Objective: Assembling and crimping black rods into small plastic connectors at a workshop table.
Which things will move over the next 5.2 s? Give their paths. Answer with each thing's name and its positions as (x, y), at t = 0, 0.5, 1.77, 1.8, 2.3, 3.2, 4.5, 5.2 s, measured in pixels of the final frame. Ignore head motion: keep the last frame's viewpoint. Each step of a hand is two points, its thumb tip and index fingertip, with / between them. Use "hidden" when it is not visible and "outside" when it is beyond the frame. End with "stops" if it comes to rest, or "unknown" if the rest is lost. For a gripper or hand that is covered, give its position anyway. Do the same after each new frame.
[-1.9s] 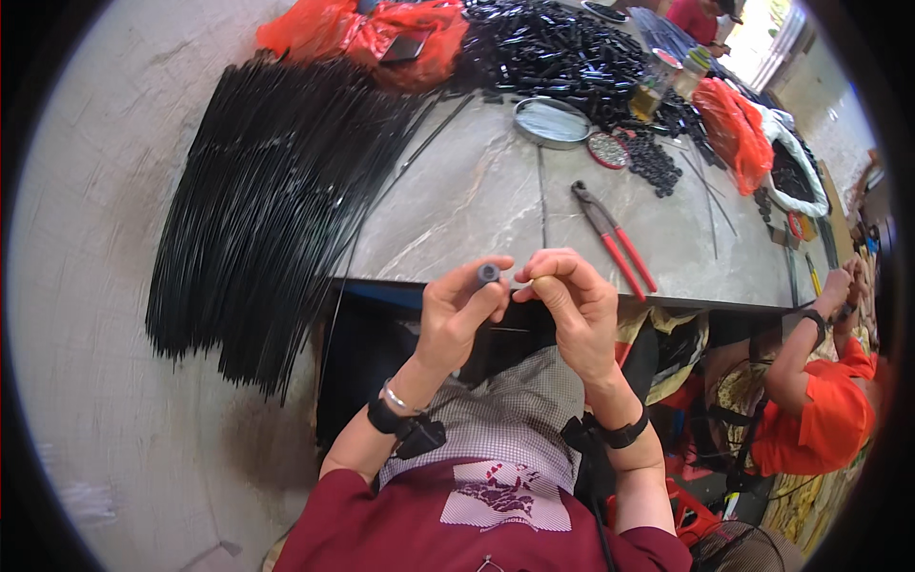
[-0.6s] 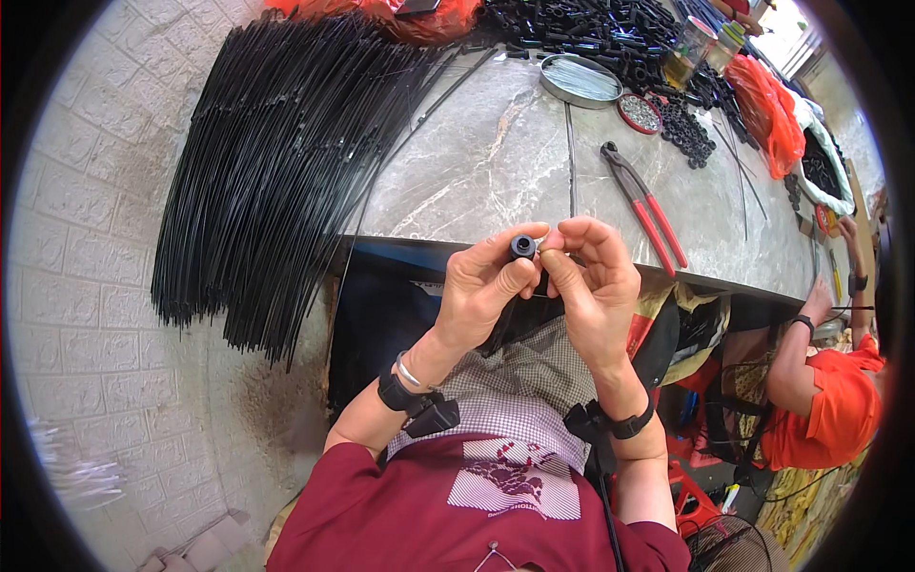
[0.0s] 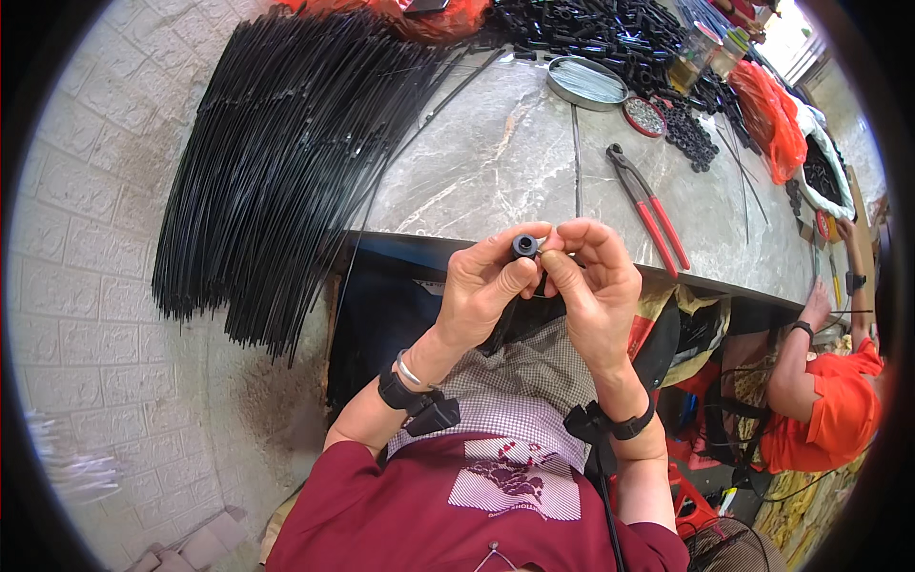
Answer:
black rod assembly with plastic connector: (522, 259) (525, 261) (518, 253) (518, 253) (517, 258) (483, 258) (489, 291) (485, 284)
red-handled pincers: (646, 204) (646, 204) (646, 204) (646, 204) (646, 204) (648, 200) (561, 366) (564, 357)
left hand: (530, 268)/(542, 227) (535, 271)/(545, 229) (534, 265)/(540, 221) (535, 265)/(541, 221) (523, 269)/(542, 229) (478, 210)/(507, 234) (474, 242)/(519, 295) (460, 235)/(523, 275)
right hand: (553, 256)/(559, 225) (558, 255)/(565, 241) (546, 249)/(546, 242) (542, 252)/(541, 247) (542, 254)/(542, 246) (644, 217)/(651, 203) (576, 379)/(570, 395) (582, 373)/(555, 361)

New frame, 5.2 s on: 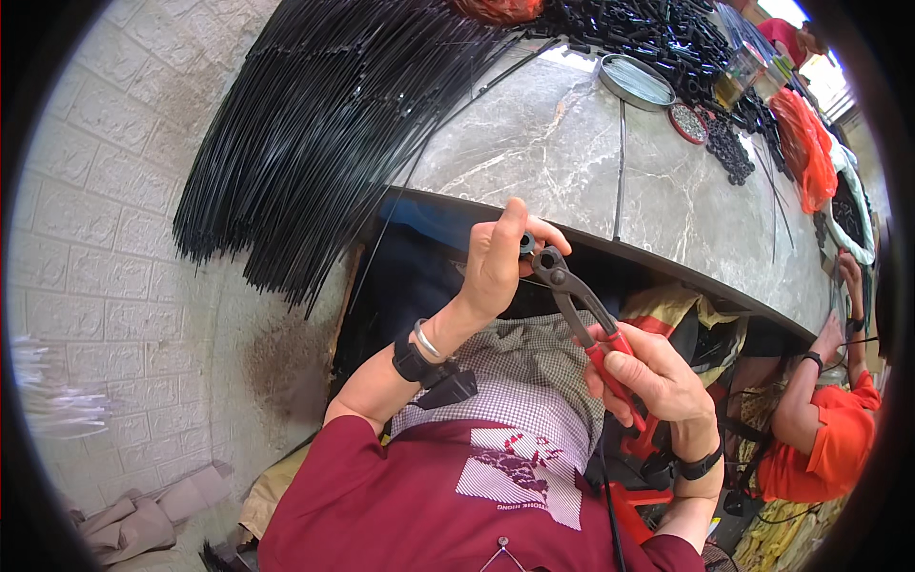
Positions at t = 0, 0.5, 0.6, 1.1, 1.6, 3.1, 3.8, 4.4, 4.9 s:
black rod assembly with plastic connector: (525, 252) (556, 235) (539, 207) (211, 467) (177, 415) hidden hidden hidden hidden
red-handled pincers: (595, 336) (605, 303) (650, 285) (708, 229) (717, 205) (720, 217) (701, 208) (687, 204) (700, 217)
left hand: (508, 197)/(562, 250) (550, 199)/(572, 201) (556, 203)/(559, 178) unknown
right hand: (612, 354)/(583, 342) (608, 334)/(593, 329) (650, 317)/(633, 295) (700, 215)/(689, 201) (717, 183)/(708, 176) (717, 196)/(707, 190) (696, 217)/(685, 206) (688, 207)/(677, 205) (709, 213)/(719, 186)

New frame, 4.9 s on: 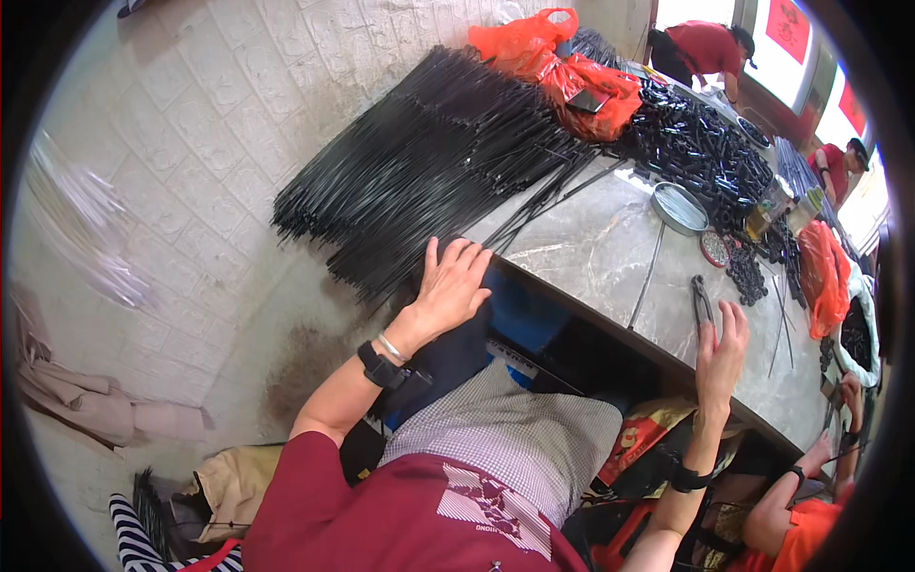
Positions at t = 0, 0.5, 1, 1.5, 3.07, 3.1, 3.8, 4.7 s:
bunch of thin black hinged rods: (536, 204) (529, 241) (531, 258) (546, 267) (555, 262) (556, 263) (543, 250) (579, 252)
left hand: (480, 291)/(484, 249) (468, 296)/(468, 275) (476, 306)/(482, 299) (483, 317)/(492, 306) (463, 223)/(452, 223) (462, 224)/(452, 224) (496, 301)/(497, 297) (523, 182)/(519, 151)
right hand: (715, 323)/(727, 301) (513, 284)/(505, 293) (506, 285)/(506, 287) (531, 294)/(521, 296) (537, 301)/(532, 302) (537, 302)/(532, 302) (523, 280)/(508, 282) (564, 288)/(552, 293)

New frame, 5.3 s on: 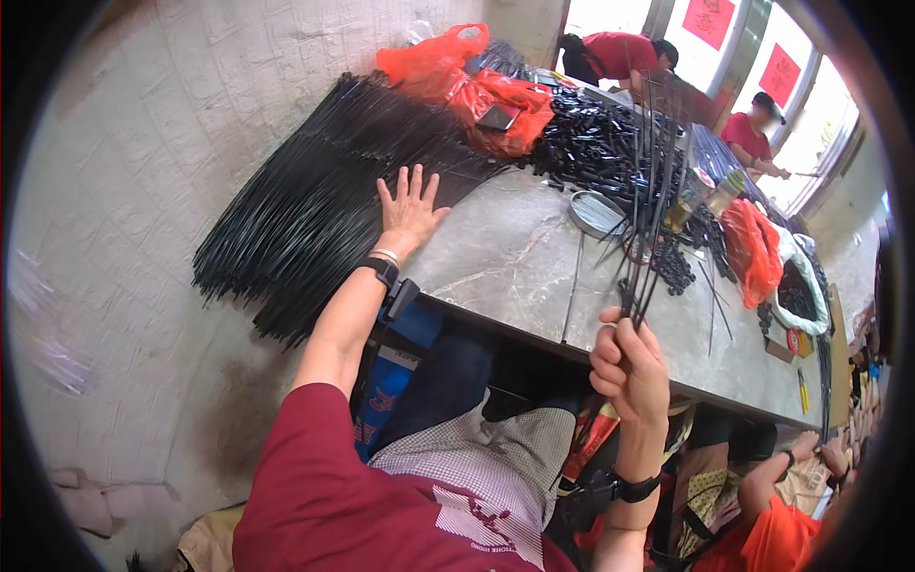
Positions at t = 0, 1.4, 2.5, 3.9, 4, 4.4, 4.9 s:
bunch of thin black hinged rods: (642, 257) (615, 259) (614, 247) (572, 302) (589, 298) (687, 317) (625, 299)
left hand: (448, 210)/(434, 175) (618, 276)/(594, 287) (583, 226)/(569, 249) (514, 371)/(526, 350) (526, 329)/(526, 243) (609, 354)/(641, 241) (654, 338)/(680, 255)
right hand: (637, 320)/(615, 309) (609, 347)/(586, 353) (604, 317)/(585, 304) (541, 414)/(525, 410) (560, 405)/(539, 404) (638, 415)/(617, 418) (601, 420)/(578, 426)

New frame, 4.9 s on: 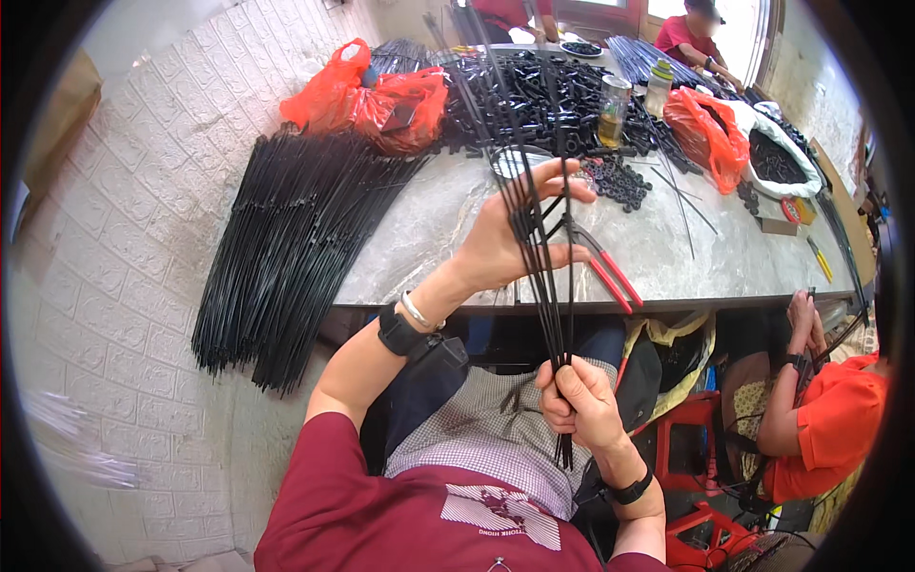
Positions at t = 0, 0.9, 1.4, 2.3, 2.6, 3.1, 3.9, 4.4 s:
bunch of thin black hinged rods: (536, 236) (535, 216) (539, 214) (528, 228) (508, 230) (499, 242) (473, 291) (487, 282)
left hand: (586, 264)/(577, 166) (527, 258)/(543, 235) (517, 235)/(530, 201) (535, 274)/(552, 234) (526, 282)/(559, 248) (498, 196)/(511, 182) (491, 324)/(508, 313) (491, 327)/(524, 316)
right hand: (564, 367)/(543, 379) (556, 325)/(535, 330) (564, 321)/(543, 326) (551, 334)/(530, 340) (534, 343)/(512, 349) (513, 350)/(501, 354) (490, 346)/(482, 346) (538, 329)/(546, 336)

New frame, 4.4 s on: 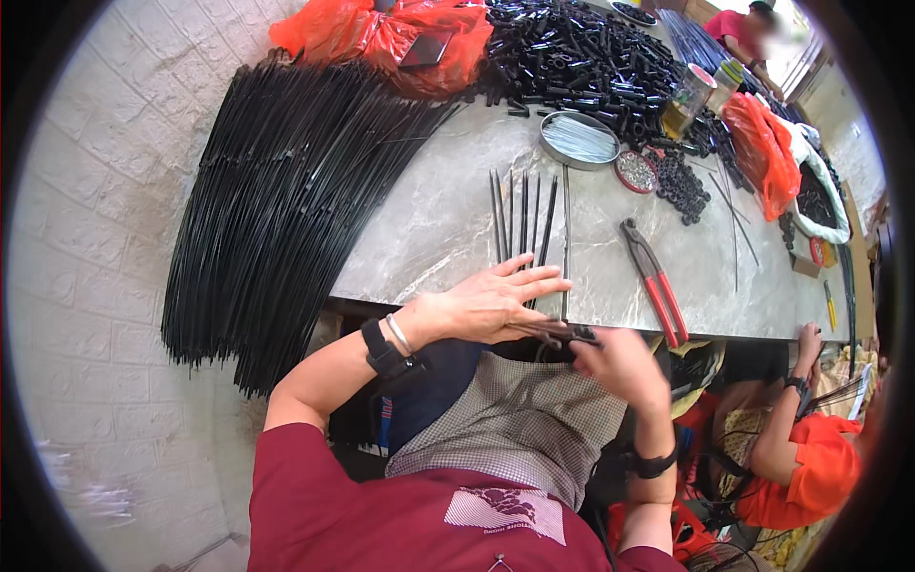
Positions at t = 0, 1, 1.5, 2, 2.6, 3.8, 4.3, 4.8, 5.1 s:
bunch of thin black hinged rods: (526, 279) (541, 301) (546, 290) (544, 294) (533, 298) (521, 303) stops
thin silver wire: hidden hidden hidden hidden hidden (581, 150) (580, 121) (546, 185) (544, 184)
right hand: (578, 344)/(583, 351) (520, 221)/(530, 223) (520, 223)/(533, 222) (525, 203)/(529, 213) (506, 219)/(546, 205) (586, 154)/(585, 150) (595, 138)/(594, 137) (565, 187)/(565, 185) (565, 185)/(568, 189)

